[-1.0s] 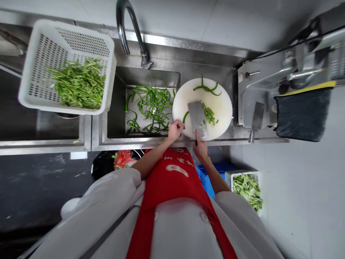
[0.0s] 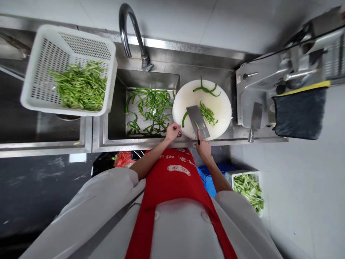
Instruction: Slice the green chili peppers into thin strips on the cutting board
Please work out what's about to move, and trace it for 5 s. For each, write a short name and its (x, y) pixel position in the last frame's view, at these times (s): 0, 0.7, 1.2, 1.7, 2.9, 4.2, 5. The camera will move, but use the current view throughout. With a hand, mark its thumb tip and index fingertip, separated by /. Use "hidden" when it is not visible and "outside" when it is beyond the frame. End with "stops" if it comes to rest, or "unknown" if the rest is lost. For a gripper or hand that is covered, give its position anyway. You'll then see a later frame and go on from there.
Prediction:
steel cleaver with dark handle: (198, 123) (190, 123) (206, 121) (203, 118) (199, 117) (199, 114) (197, 111)
curved green chili pepper: (185, 116) (185, 116) (195, 107) (192, 110) (196, 110) (200, 111) (202, 111)
left hand: (181, 126)/(178, 128) (169, 123)/(169, 123) (183, 114)/(183, 110) (186, 121)/(188, 118) (197, 122)/(197, 121) (192, 118)/(193, 118) (190, 117)/(190, 116)
right hand: (197, 143)/(201, 131) (194, 143)/(196, 131) (210, 139)/(209, 126) (211, 135)/(206, 133) (208, 132)/(206, 129) (207, 126)/(207, 126) (206, 123)/(206, 123)

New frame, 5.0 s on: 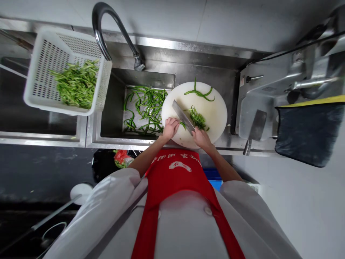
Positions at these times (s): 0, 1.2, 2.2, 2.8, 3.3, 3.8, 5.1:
steel cleaver with dark handle: (185, 118) (190, 124) (184, 123) (184, 122) (184, 121) (185, 121) (198, 122)
long wavy green chili pepper: (198, 93) (198, 93) (198, 93) (198, 93) (198, 93) (198, 93) (180, 113)
left hand: (178, 124)/(180, 123) (183, 129)/(186, 128) (179, 122)/(182, 121) (179, 122)/(181, 122) (178, 123)/(180, 122) (177, 120)/(180, 119) (171, 120)/(169, 120)
right hand: (193, 132)/(194, 132) (199, 138)/(200, 139) (192, 138)/(193, 138) (190, 136)/(191, 136) (192, 136)/(193, 136) (191, 137)/(193, 137) (202, 139)/(201, 132)

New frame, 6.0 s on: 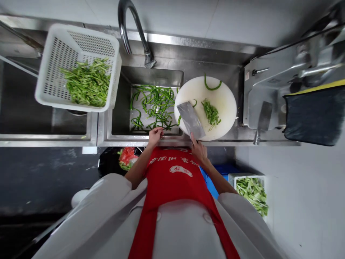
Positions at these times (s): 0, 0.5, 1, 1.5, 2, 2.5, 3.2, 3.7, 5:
steel cleaver with dark handle: (191, 121) (198, 120) (203, 118) (209, 113) (209, 115) (206, 110) (206, 107) (207, 109) (202, 114)
long wavy green chili pepper: (180, 117) (184, 113) (171, 113) (198, 112) (196, 111) (195, 111) (194, 110) (195, 112) (190, 107)
left hand: (163, 128)/(163, 129) (181, 123)/(178, 122) (172, 110)/(170, 107) (200, 118)/(202, 116) (204, 118)/(204, 118) (204, 118)/(204, 118) (203, 117)/(203, 118) (200, 115)/(200, 115) (196, 112)/(197, 112)
right hand: (193, 145)/(192, 133) (200, 142)/(200, 129) (208, 140)/(209, 126) (215, 131)/(213, 128) (215, 130)/(214, 131) (213, 125)/(212, 126) (211, 124)/(211, 125) (215, 124)/(215, 125) (214, 128)/(214, 129)

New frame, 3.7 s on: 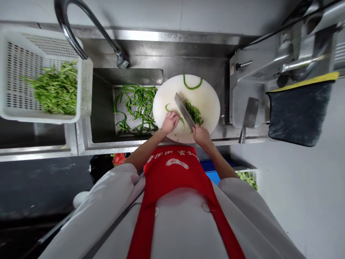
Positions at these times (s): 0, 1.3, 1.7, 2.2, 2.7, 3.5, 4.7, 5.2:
steel cleaver with dark handle: (185, 113) (180, 118) (180, 117) (181, 119) (189, 121) (181, 121) (186, 119) (173, 127)
long wavy green chili pepper: (175, 115) (169, 111) (168, 108) (169, 109) (172, 114) (172, 117) hidden hidden
U-shaped green chili pepper: (191, 89) (191, 89) (191, 89) (191, 89) (191, 89) (191, 89) (167, 111) (159, 121)
left hand: (178, 119)/(180, 119) (174, 117)/(177, 116) (171, 115)/(173, 113) (172, 116)/(175, 116) (173, 117)/(175, 117) (174, 119)/(176, 118) (158, 113)/(157, 115) (157, 127)/(155, 124)
right hand: (193, 128)/(195, 129) (192, 133)/(194, 134) (190, 131)/(192, 132) (189, 135)/(191, 136) (196, 135)/(197, 136) (188, 133)/(190, 135) (193, 140)/(191, 129) (180, 149)/(178, 136)

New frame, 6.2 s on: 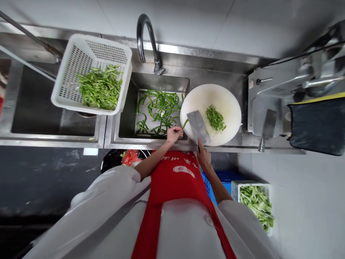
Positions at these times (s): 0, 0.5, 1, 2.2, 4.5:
steel cleaver with dark handle: (198, 129) (199, 130) (201, 132) (202, 104) (201, 123)
straight green chili pepper: hidden hidden (146, 104) (190, 109) hidden
left hand: (184, 130)/(182, 130) (151, 114)/(151, 116) (148, 104)/(147, 105) (183, 109)/(182, 109) unknown
right hand: (199, 150)/(201, 139) (199, 151)/(202, 140) (198, 151)/(202, 143) (203, 119)/(202, 124) (206, 148)/(205, 138)

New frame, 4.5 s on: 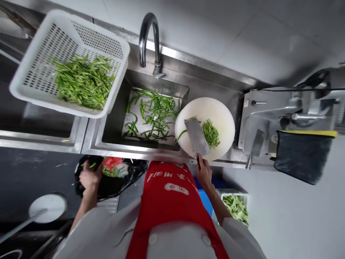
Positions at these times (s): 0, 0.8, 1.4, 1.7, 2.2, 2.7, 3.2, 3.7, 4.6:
steel cleaver with dark handle: (197, 137) (196, 146) (205, 145) (210, 145) (207, 144) (204, 140) (209, 143) (206, 141) (203, 138)
U-shaped green chili pepper: (183, 132) (183, 132) (190, 132) (193, 134) (189, 137) (188, 138) (195, 136) stops
right hand: (199, 164)/(199, 154) (193, 172)/(196, 160) unknown

